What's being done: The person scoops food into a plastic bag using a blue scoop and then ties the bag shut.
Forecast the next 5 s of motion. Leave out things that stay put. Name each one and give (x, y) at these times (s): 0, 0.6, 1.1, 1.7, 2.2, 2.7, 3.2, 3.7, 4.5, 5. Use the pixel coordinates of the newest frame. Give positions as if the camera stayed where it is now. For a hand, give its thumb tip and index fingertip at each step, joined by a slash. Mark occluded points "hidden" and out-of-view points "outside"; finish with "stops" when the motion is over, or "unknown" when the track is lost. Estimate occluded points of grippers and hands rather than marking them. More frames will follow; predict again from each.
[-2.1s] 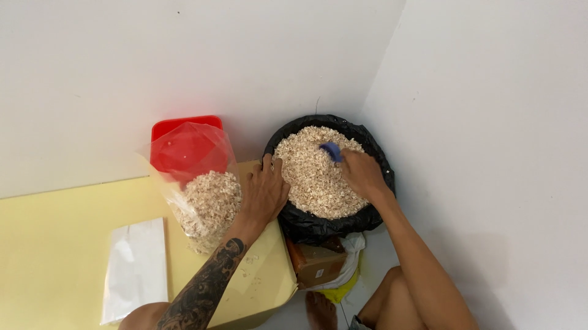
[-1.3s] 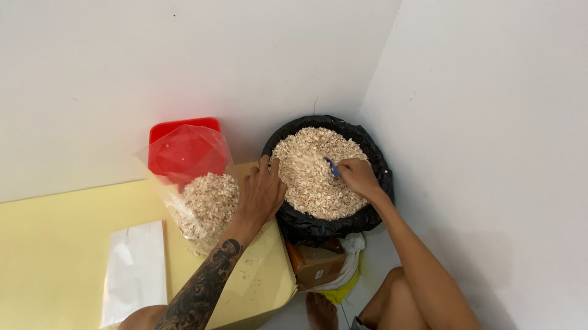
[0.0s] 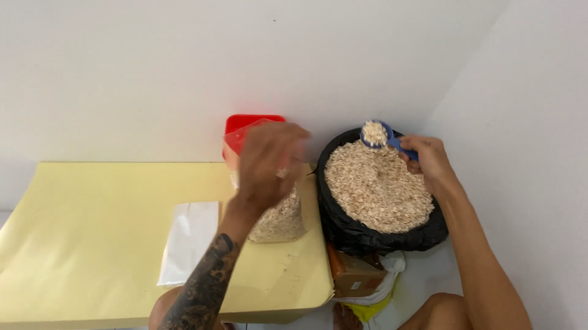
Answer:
blue plastic scoop: (381, 138) (266, 123) (256, 119) (374, 163) (373, 176) (371, 152) (377, 171) (371, 180) (383, 168) (341, 114)
left hand: (301, 153)/(308, 138) (220, 129)/(223, 114) (222, 132)/(223, 113) (351, 193)/(365, 172) (324, 192)/(320, 170) (326, 196)/(321, 166) (329, 193)/(326, 165) (327, 195)/(325, 167) (331, 195)/(326, 164) (227, 134)/(236, 145)
right hand: (403, 141)/(397, 142) (289, 122)/(285, 127) (284, 124)/(283, 124) (392, 173)/(383, 174) (391, 184)/(383, 184) (384, 167)/(381, 161) (391, 185)/(386, 180) (378, 186)/(373, 190) (398, 173)/(391, 176) (362, 115)/(355, 121)

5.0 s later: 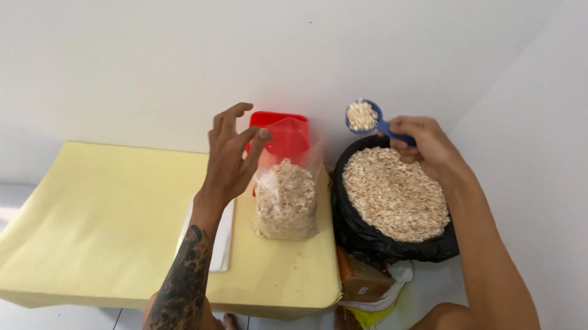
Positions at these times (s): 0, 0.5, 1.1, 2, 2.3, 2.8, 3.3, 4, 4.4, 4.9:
blue plastic scoop: (369, 120) (296, 138) (377, 130) (381, 186) (388, 181) (374, 178) (366, 171) (370, 163) (414, 174) (417, 176)
left hand: (263, 130)/(268, 142) (250, 128)/(253, 146) (299, 171)/(300, 161) (347, 192)/(345, 194) (337, 197)/(341, 191) (336, 199)/(337, 190) stops
right hand: (391, 124)/(382, 128) (318, 137)/(314, 131) (395, 146)/(389, 151) (396, 199)/(392, 199) (401, 195)/(399, 195) (386, 194)/(387, 193) (377, 185)/(373, 184) (382, 173)/(382, 164) (425, 186)/(426, 188) (420, 192)/(422, 193)

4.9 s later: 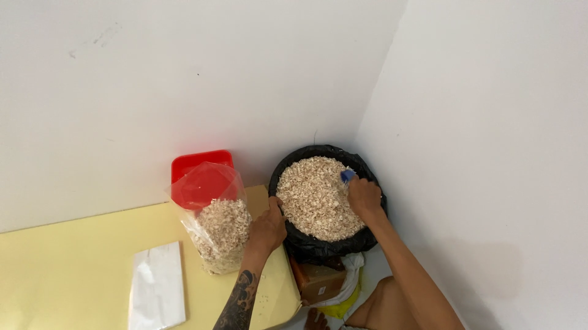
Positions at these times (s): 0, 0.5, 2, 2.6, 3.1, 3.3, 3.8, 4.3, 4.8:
blue plastic scoop: (348, 176) (336, 190) (208, 171) (259, 151) (321, 193) (335, 183) (351, 184) (337, 192) (335, 189)
left hand: (283, 216)/(279, 205) (282, 218)/(278, 208) (162, 175)/(179, 198) (147, 174)/(156, 161) (286, 201)/(284, 195) (285, 206)/(285, 195) (287, 210)/(284, 197) (291, 212)/(284, 198) (291, 213)/(285, 199)
right hand: (354, 189)/(356, 190) (348, 189)/(344, 195) (225, 170)/(226, 174) (278, 158)/(274, 164) (335, 196)/(334, 198) (346, 192)/(348, 195) (359, 189)/(361, 200) (345, 191)/(343, 200) (341, 195)/(341, 199)

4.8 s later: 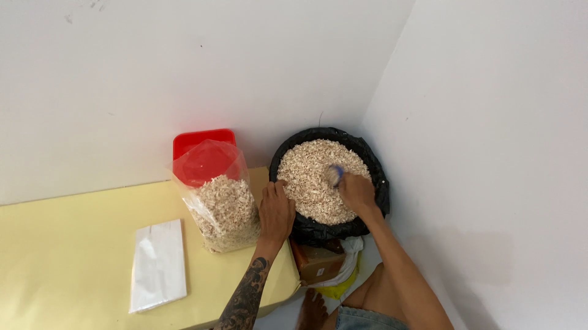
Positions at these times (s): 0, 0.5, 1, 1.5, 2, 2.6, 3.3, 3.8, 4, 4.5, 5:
blue plastic scoop: (335, 175) (335, 169) (331, 156) (219, 138) (219, 153) (323, 177) (318, 162) (340, 179) (346, 168) (335, 178) (329, 177)
left hand: (291, 199)/(285, 184) (290, 197)/(284, 182) (284, 190)/(276, 164) (161, 170)/(164, 167) (170, 172)/(170, 169) (290, 197)/(290, 181) (281, 197)/(281, 185) (281, 199)/(279, 186) (281, 198)/(280, 185) (280, 200)/(279, 187) (282, 198)/(274, 187)
right hand: (341, 182)/(342, 185) (345, 173)/(341, 174) (343, 162)/(342, 165) (241, 134)/(239, 145) (246, 153)/(243, 149) (337, 186)/(333, 183) (329, 174)/(329, 170) (346, 189)/(347, 192) (355, 179)/(357, 174) (343, 181)/(342, 191) (345, 180)/(339, 187)

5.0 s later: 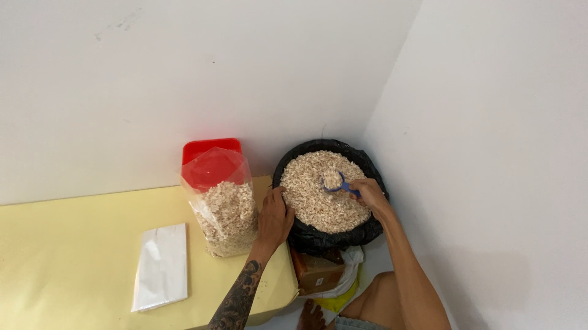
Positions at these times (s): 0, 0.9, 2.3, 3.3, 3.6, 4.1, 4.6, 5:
blue plastic scoop: (336, 182) (223, 147) (328, 181) (345, 202) (348, 184) (344, 167) (349, 178) (342, 181)
left hand: (290, 202)/(282, 190) (181, 171)/(182, 165) (291, 188)/(289, 183) (290, 195)/(286, 190) (292, 192)/(287, 194) (292, 192)/(288, 191) (292, 196)/(289, 190) (289, 201)/(288, 185)
right hand: (351, 186)/(346, 193) (241, 143)/(240, 150) (339, 189)/(339, 188) (356, 194)/(347, 193) (362, 180)/(356, 176) (353, 174)/(354, 171) (354, 191)/(355, 190) (353, 185)/(345, 189)

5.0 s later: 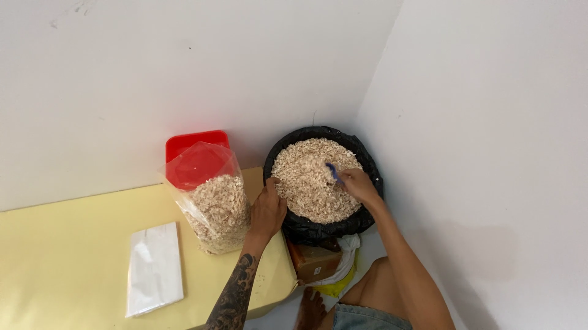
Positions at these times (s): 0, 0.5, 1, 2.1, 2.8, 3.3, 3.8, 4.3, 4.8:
blue plastic scoop: (333, 172) (337, 170) (333, 157) (193, 146) (343, 156) (326, 174) (330, 169) (315, 151) (189, 146)
left hand: (280, 197)/(278, 180) (281, 193)/(275, 180) (280, 188)/(278, 174) (148, 172)/(138, 158) (276, 191)/(272, 176) (277, 195)/(273, 186) (275, 195)/(272, 186) (273, 183)/(265, 166) (125, 186)/(122, 169)
right hand: (345, 176)/(336, 181) (349, 170)/(343, 168) (347, 160)/(342, 166) (219, 151)/(220, 150) (355, 164)/(354, 163) (334, 174)/(327, 181) (345, 170)/(337, 174) (332, 154)/(327, 159) (214, 145)/(212, 151)

